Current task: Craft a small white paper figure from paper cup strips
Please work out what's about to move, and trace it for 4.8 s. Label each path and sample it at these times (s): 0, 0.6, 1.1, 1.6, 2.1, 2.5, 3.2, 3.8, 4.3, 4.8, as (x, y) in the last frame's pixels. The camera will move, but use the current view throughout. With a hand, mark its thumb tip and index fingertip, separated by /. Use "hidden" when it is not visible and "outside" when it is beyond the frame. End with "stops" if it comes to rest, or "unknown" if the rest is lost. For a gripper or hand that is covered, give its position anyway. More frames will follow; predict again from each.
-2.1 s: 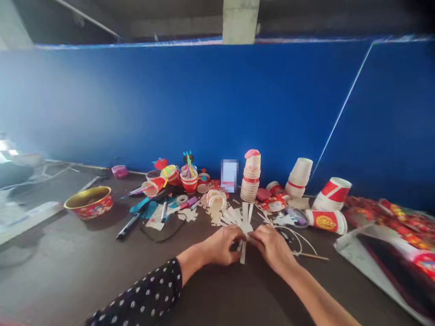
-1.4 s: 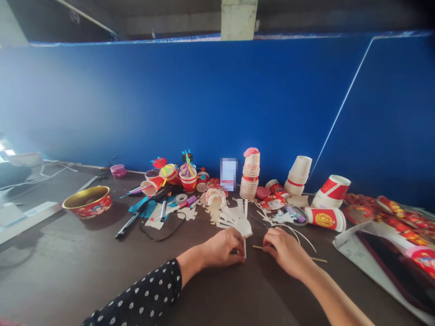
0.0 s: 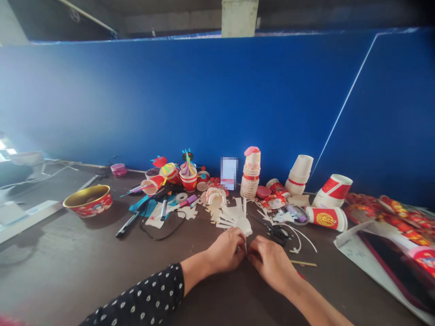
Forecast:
right hand: (253, 254)/(251, 259) (251, 254)/(251, 264) (252, 253)/(249, 259) (253, 250)/(250, 257) (251, 250)/(245, 252) (255, 249)/(245, 248) (255, 249)/(247, 251) (256, 253)/(252, 263) (255, 253)/(249, 261) (256, 252)/(250, 259)

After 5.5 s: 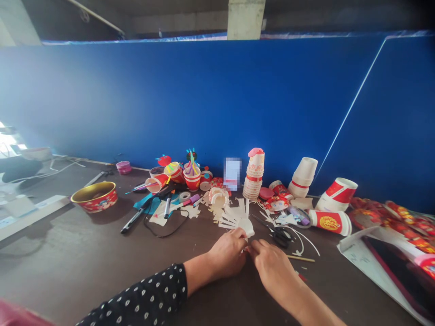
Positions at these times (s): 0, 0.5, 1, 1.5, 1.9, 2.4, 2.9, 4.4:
left hand: (243, 252)/(246, 253) (242, 250)/(246, 252) (244, 246)/(245, 252) (240, 250)/(245, 254) (238, 251)/(247, 251) (243, 244)/(247, 249) (244, 244)/(244, 251) (245, 241)/(244, 248)
right hand: (256, 250)/(250, 256) (257, 251)/(250, 255) (261, 255)/(247, 253) (256, 251)/(248, 258) (255, 248)/(248, 255) (255, 246)/(247, 251) (258, 249)/(249, 254) (257, 245)/(245, 244)

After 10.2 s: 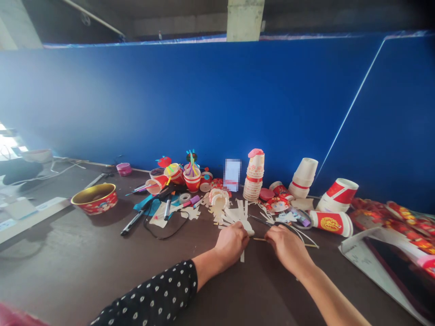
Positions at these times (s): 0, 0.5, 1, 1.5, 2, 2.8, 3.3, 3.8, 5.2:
thin wooden stick: (284, 242) (290, 243) (290, 243) (290, 243) (290, 243) (290, 243) (290, 243) (290, 243) (281, 250)
left hand: (247, 237)/(244, 244) (245, 236)/(243, 242) (244, 237)/(245, 244) (243, 237)/(245, 242) (244, 237)/(247, 242) (245, 236)/(246, 241) (245, 235)/(245, 240) (242, 240)/(249, 243) (244, 264)/(245, 258)
right hand: (270, 237)/(267, 245) (249, 231)/(245, 236) (250, 233)/(250, 240) (253, 234)/(251, 241) (252, 234)/(247, 238) (253, 235)/(247, 236) (254, 235)/(249, 242) (252, 234)/(247, 236) (259, 250)/(259, 256)

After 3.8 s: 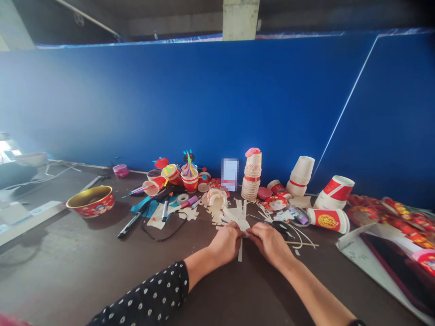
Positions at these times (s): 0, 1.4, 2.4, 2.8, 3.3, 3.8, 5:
thin wooden stick: (288, 243) (279, 249) (279, 251) (279, 252) (290, 248) stops
left hand: (241, 239)/(247, 243) (243, 263)/(244, 258) (246, 257)/(244, 255) (246, 256)/(246, 249) (242, 253)/(243, 257) (239, 250)/(242, 256) (238, 249)/(242, 254)
right hand: (250, 233)/(246, 235) (258, 249)/(257, 255) (259, 249)/(255, 255) (257, 249)/(254, 254) (251, 248)/(251, 255) stops

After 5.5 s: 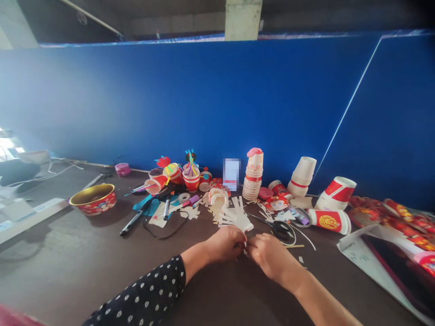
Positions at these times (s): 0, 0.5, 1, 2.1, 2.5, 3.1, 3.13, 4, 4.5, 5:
thin wooden stick: (289, 246) (289, 247) (288, 246) (287, 246) (287, 246) (287, 247) (287, 247) (289, 248) (288, 248) (276, 250)
left hand: (239, 248)/(243, 253) (239, 248)/(244, 252) (244, 255)/(243, 254) (241, 253)/(242, 254) (242, 249)/(245, 253) (242, 249)/(245, 252) (242, 249)/(245, 252) (241, 249)/(244, 251) (241, 251)/(245, 254) (244, 253)/(246, 255)

